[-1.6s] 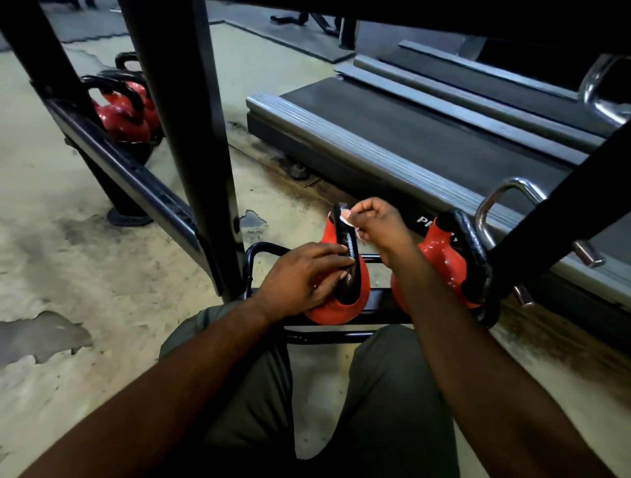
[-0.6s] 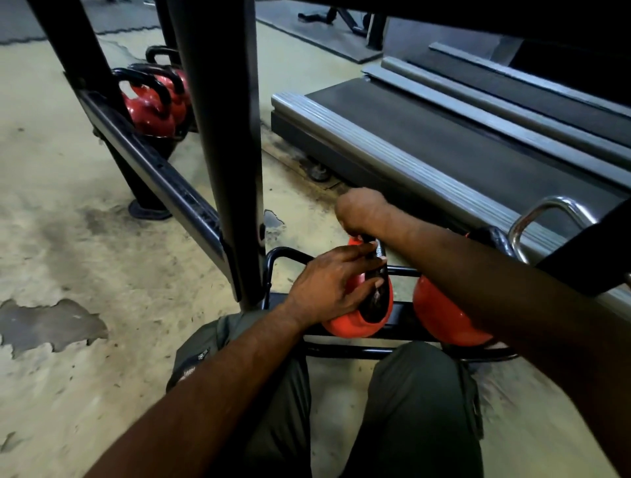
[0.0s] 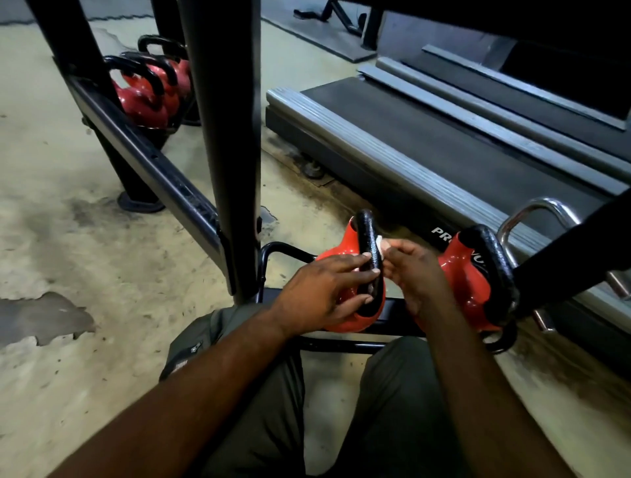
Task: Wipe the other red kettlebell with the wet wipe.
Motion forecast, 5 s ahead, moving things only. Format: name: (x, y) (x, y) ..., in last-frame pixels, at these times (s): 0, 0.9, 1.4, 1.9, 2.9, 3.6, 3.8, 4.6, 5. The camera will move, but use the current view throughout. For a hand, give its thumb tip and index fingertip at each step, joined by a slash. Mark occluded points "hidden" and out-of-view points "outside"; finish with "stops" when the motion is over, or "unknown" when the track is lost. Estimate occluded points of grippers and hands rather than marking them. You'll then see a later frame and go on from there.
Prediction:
white wet wipe: (380, 244) (374, 217) (360, 229) (370, 243) (360, 255) hidden hidden hidden (371, 273)
left hand: (368, 296)/(376, 267) (368, 302)/(376, 277) (358, 310)/(374, 295) (359, 317)/(374, 297) (352, 304)/(362, 292) (374, 220)/(372, 216) stops
right hand: (379, 250)/(374, 249) (373, 217)/(375, 221) (363, 228)/(366, 229) (371, 243)/(372, 241) (362, 257)/(363, 254) (345, 267)/(349, 259) (353, 286)/(355, 275) (335, 290)/(344, 271) (375, 293)/(363, 280)

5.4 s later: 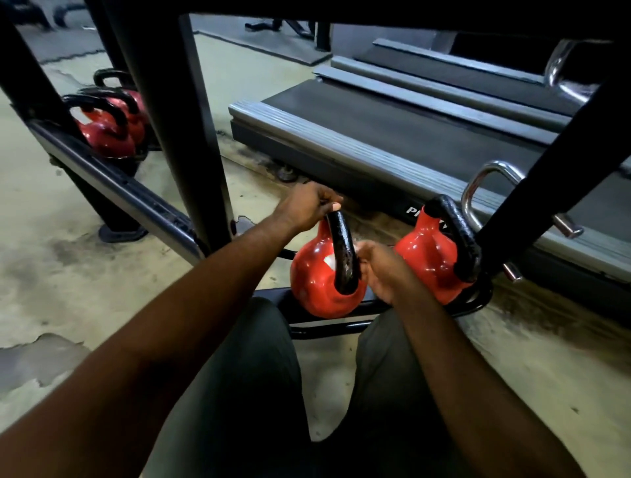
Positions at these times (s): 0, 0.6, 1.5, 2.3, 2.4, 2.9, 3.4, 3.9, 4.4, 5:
white wet wipe: (355, 248) (335, 258) (359, 261) (346, 278) (356, 268) (386, 271) (477, 232) (475, 255) (473, 278) (469, 249)
left hand: (337, 205)/(339, 200) (339, 217)/(337, 203) (338, 218)/(337, 204) (338, 218)/(338, 202) (338, 218)/(338, 202) (355, 216)/(359, 207) (461, 220)/(473, 212) (463, 223)/(466, 215) (461, 222)/(466, 211) (453, 212)/(459, 204)
right hand: (356, 254)/(345, 250) (329, 299)/(327, 288) (359, 259)/(355, 258) (353, 288)/(348, 281) (363, 272)/(359, 268) (381, 270)/(378, 260) (479, 234)/(474, 228) (467, 260)/(469, 262) (477, 281)/(475, 276) (475, 255)/(473, 250)

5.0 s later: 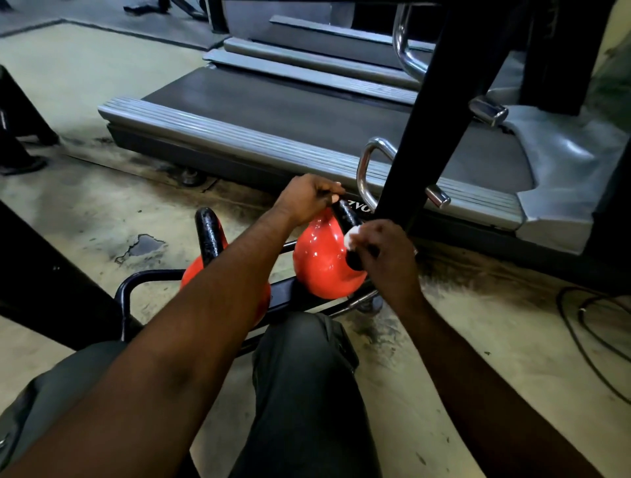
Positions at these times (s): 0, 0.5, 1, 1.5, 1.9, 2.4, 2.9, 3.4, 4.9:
white wet wipe: (351, 238) (367, 244) (336, 198) (337, 195) (326, 184) (313, 190) hidden hidden (349, 198)
left hand: (336, 200)/(342, 190) (336, 200)/(338, 189) (354, 254)/(359, 244) (358, 263)/(360, 248) (351, 249)/(356, 231) (358, 243)/(358, 223) (359, 242)/(355, 221) (358, 243)/(355, 223) (336, 242)/(348, 215)
right hand: (358, 243)/(355, 238) (368, 250)/(371, 253) (333, 203)/(340, 202) (336, 197)/(343, 201) (325, 187)/(336, 188) (316, 190)/(317, 185) (338, 188)/(335, 187) (314, 196)/(314, 196) (346, 201)/(347, 204)

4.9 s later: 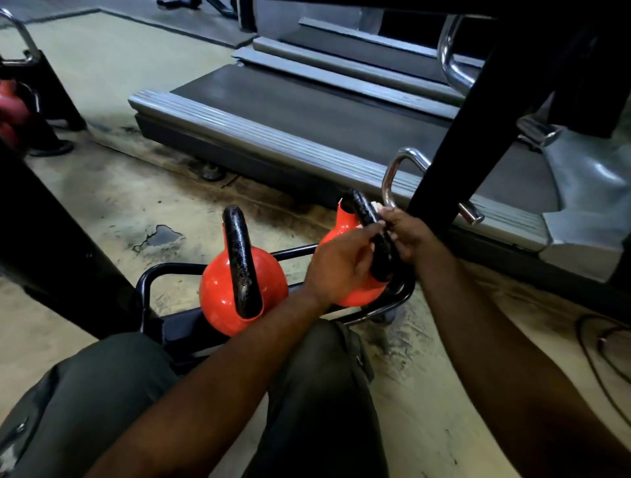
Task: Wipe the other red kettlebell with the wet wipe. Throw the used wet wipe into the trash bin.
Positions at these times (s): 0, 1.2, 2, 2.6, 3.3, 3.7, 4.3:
white wet wipe: (378, 207) hidden (390, 258) (398, 260) outside hidden hidden
left hand: (364, 251)/(379, 224) (364, 201)/(358, 187) (372, 233)/(381, 221) (372, 239)/(382, 223) (583, 267)/(615, 243) unknown
right hand: (374, 210)/(375, 213) (369, 245)/(368, 243) (390, 263)/(393, 262) (395, 269)/(398, 265) outside unknown

